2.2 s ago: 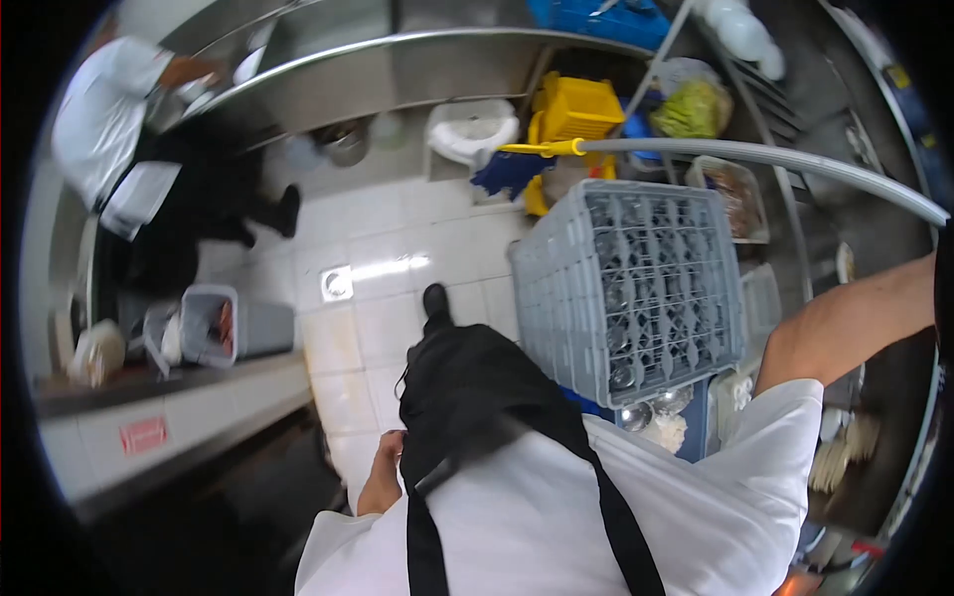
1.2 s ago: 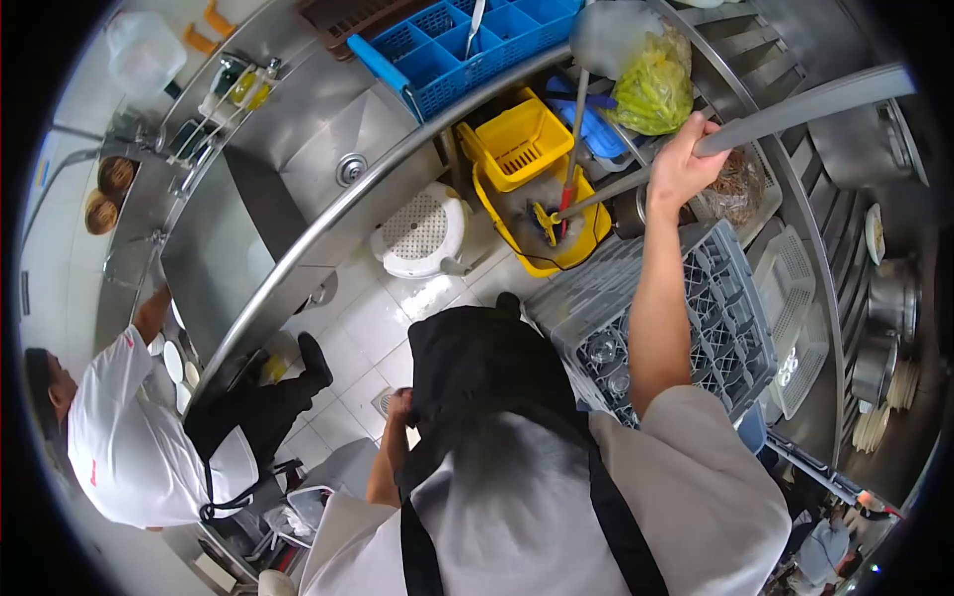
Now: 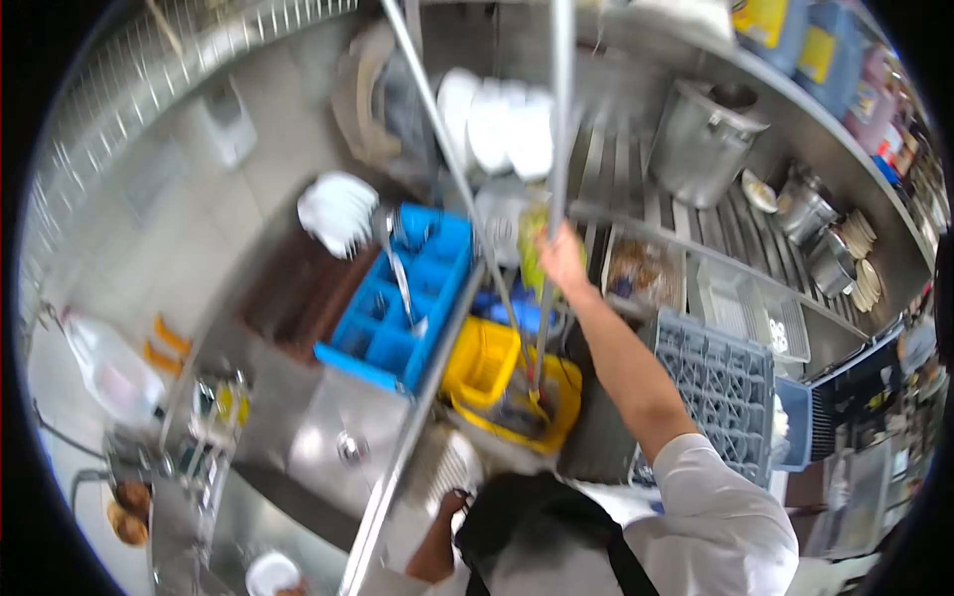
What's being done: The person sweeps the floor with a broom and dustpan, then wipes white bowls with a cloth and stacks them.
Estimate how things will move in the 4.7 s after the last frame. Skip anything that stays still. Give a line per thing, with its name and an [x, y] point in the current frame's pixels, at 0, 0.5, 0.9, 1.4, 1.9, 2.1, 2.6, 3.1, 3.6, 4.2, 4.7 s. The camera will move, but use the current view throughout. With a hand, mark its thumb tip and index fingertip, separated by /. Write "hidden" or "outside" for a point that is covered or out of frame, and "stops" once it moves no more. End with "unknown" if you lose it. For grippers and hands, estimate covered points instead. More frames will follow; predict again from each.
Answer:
blue mop with yellow clamp and metal handle: [550, 283] [470, 266] [470, 266] hidden hidden hidden hidden hidden hidden hidden hidden
left hand: [477, 497]/[471, 491] [540, 431]/[535, 408] [582, 418]/[576, 418] outside outside outside outside outside unknown
right hand: [532, 237]/[545, 229] [554, 496]/[555, 486] outside outside outside outside outside outside outside unknown

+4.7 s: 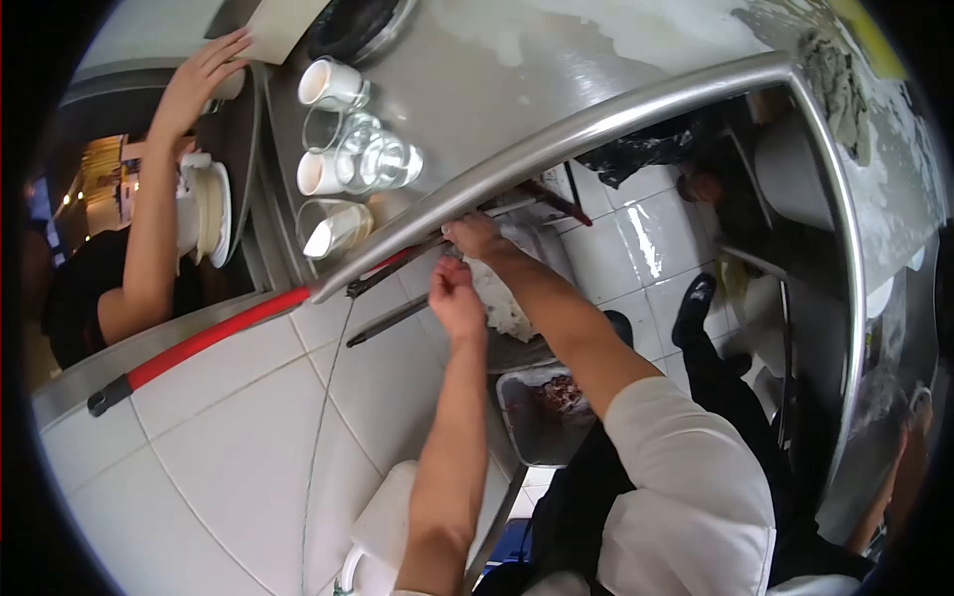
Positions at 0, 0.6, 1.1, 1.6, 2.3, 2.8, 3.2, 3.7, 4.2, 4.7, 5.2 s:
dark red broom with white handle: [540, 194] [641, 279] [651, 292] [651, 294] [674, 253] [665, 247] [664, 258] [639, 196] [647, 143] [694, 223] [654, 369]
white dustpan with long gray handle: [555, 180] [555, 180] [555, 180] [540, 187] [531, 196] [487, 204] [505, 242] [492, 248] [514, 251] [614, 320] [620, 421]
left hand: [457, 265]/[450, 259] [385, 74]/[383, 63] [384, 124]/[381, 112] [435, 187]/[431, 176] [503, 214]/[504, 218] [559, 377]/[546, 364] [441, 440]/[438, 422] [449, 473]/[448, 460] [467, 487]/[463, 475] [575, 557]/[565, 542] [564, 581]/[559, 564]
right hand: [448, 237]/[448, 229] [647, 331]/[651, 323] [657, 356]/[672, 341] [655, 359]/[668, 344] [670, 347]/[688, 323] [669, 375]/[684, 345] [660, 412]/[681, 378] [654, 387]/[652, 394] [682, 283]/[685, 313] [704, 376]/[702, 387] [647, 485]/[648, 497]

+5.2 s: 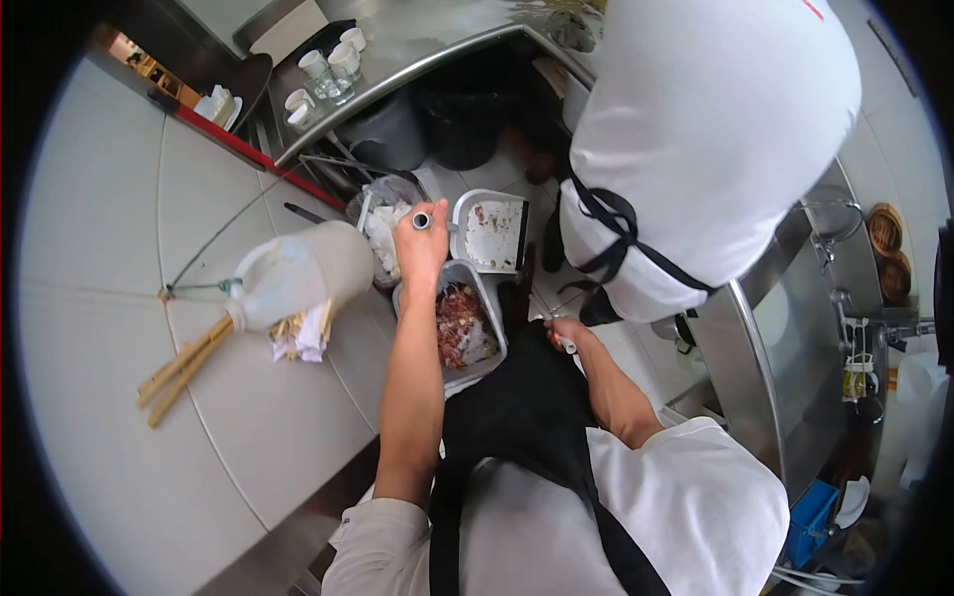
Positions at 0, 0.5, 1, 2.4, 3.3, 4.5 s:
dark red broom with white handle: [540, 310] [575, 348] [614, 381] [464, 175] [488, 257] [536, 415]
white dustpan with long gray handle: [483, 231] [525, 292] [563, 379] [504, 449] [503, 433] [539, 533]
left hand: [443, 204]/[439, 214] [487, 314]/[486, 319] [547, 433]/[542, 430] [484, 561]/[494, 568] [491, 562]/[499, 562] outside
right hand: [544, 321]/[550, 328] [605, 376]/[613, 381] [636, 387]/[641, 389] [483, 205]/[485, 203] [512, 288]/[511, 282] [567, 423]/[568, 421]

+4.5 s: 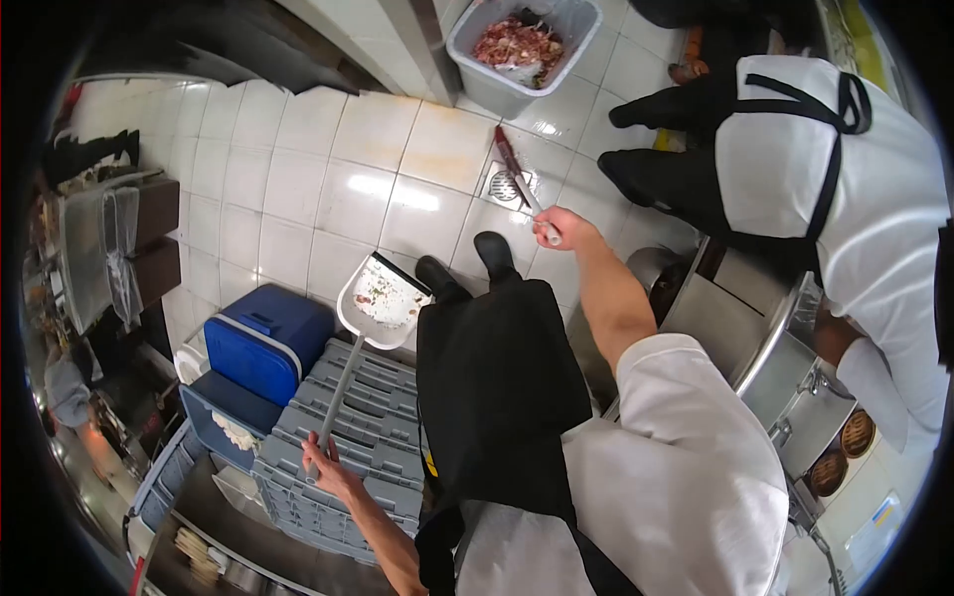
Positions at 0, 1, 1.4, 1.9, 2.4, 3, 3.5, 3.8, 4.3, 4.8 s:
dark red broom with white handle: [517, 176] [486, 196] [311, 272] [316, 194] [226, 211] [271, 290] [293, 283] [259, 310] [356, 345] [314, 263]
white dustpan with long gray handle: [380, 305] [304, 341] [266, 337] [243, 327] [252, 321] [262, 328] [281, 341] [297, 359] [353, 387] [371, 401]
left hand: [303, 446]/[315, 443] [280, 432]/[289, 428] [255, 395]/[267, 392] [249, 375]/[260, 377] [265, 386]/[277, 386] [288, 393]/[299, 392] [308, 410]/[320, 405] [332, 434]/[343, 430] [384, 460]/[395, 454] [416, 461]/[424, 456]
right hand: [534, 217]/[537, 217] [497, 252]/[496, 249] [325, 288]/[330, 291] [344, 230]/[345, 216] [247, 205]/[257, 201] [297, 277]/[301, 268] [329, 293]/[328, 284] [285, 290]/[289, 282] [396, 360]/[393, 344] [352, 276]/[357, 262]

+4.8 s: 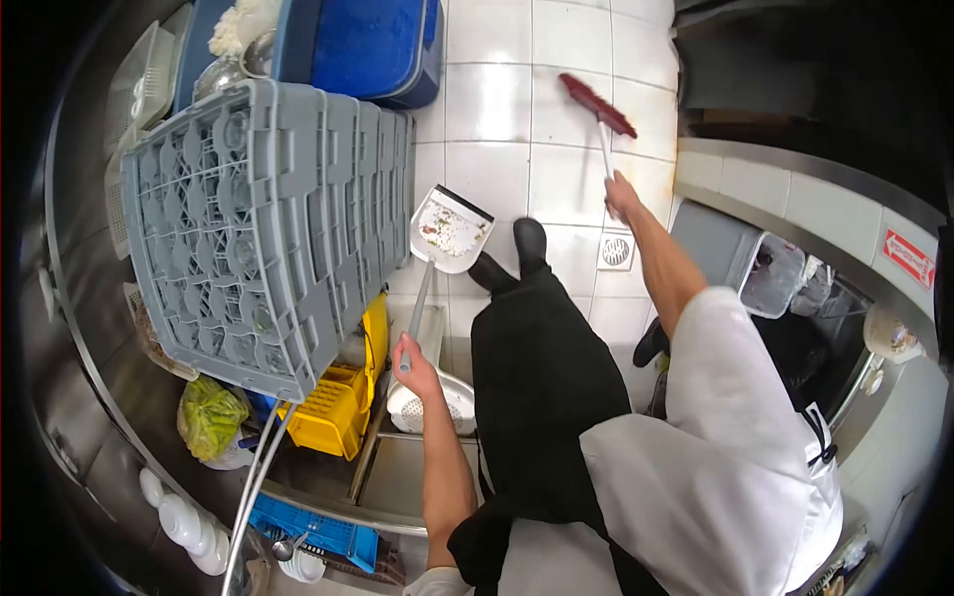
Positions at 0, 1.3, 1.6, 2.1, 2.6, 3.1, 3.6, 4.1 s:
dark red broom with white handle: [601, 122] [491, 305] [609, 188] [535, 297] [621, 399] [548, 556] [588, 557] [587, 540]
white dustpan with long gray handle: [447, 235] [459, 331] [468, 318] [492, 324] [516, 286] [495, 327] [481, 342] [479, 314]
left hand: [405, 337]/[411, 339] [414, 415]/[418, 409] [422, 404]/[423, 400] [425, 352]/[430, 353] [422, 316]/[425, 308] [428, 288]/[431, 268] [429, 302]/[433, 286] [416, 281]/[415, 260]
right hand: [606, 179]/[609, 175] [558, 350]/[552, 353] [573, 258]/[577, 260] [584, 350]/[583, 367] [585, 454]/[587, 438] [609, 571]/[620, 560] [596, 580]/[606, 577] [618, 567]/[625, 560]

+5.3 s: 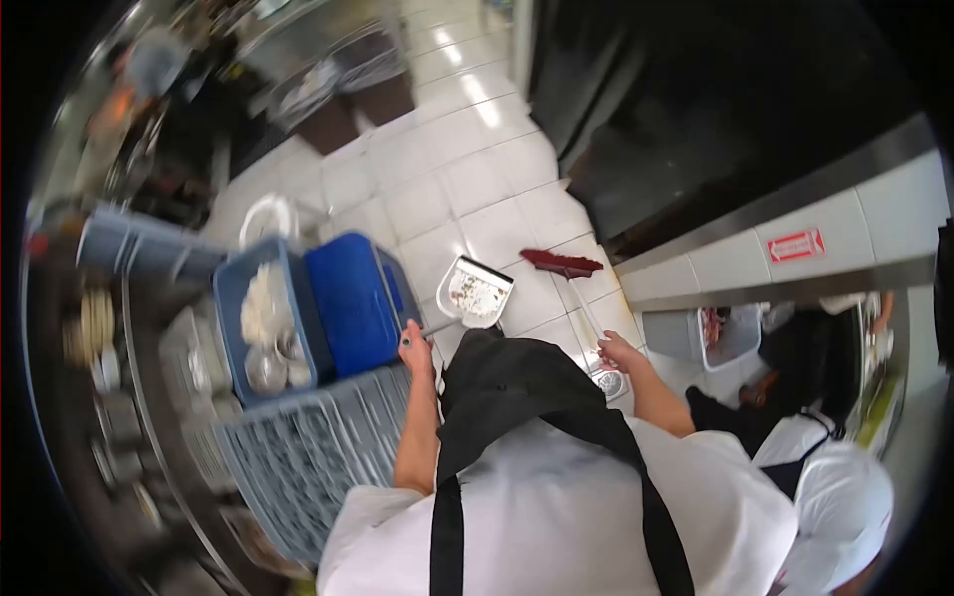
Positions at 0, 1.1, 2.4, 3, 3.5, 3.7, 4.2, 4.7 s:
dark red broom with white handle: [568, 279] [573, 466] [713, 417] [749, 411] [779, 387] [798, 366] [751, 386] [764, 385]
white dustpan with long gray handle: [471, 295] [682, 389] [789, 396] [804, 367] [812, 356] stops
left hand: [411, 323]/[421, 330] [705, 310]/[687, 315] [804, 362]/[795, 367] [823, 326]/[817, 327] [825, 324]/[821, 324] [817, 328]/[813, 327] [820, 332]/[817, 330] [817, 342]/[816, 338]
right hand: [600, 342]/[606, 329] [555, 485]/[553, 483] [700, 436]/[694, 437] [737, 398]/[732, 404] [771, 387]/[767, 387] [791, 367]/[787, 366] [744, 389]/[738, 394] [766, 364]/[768, 360]

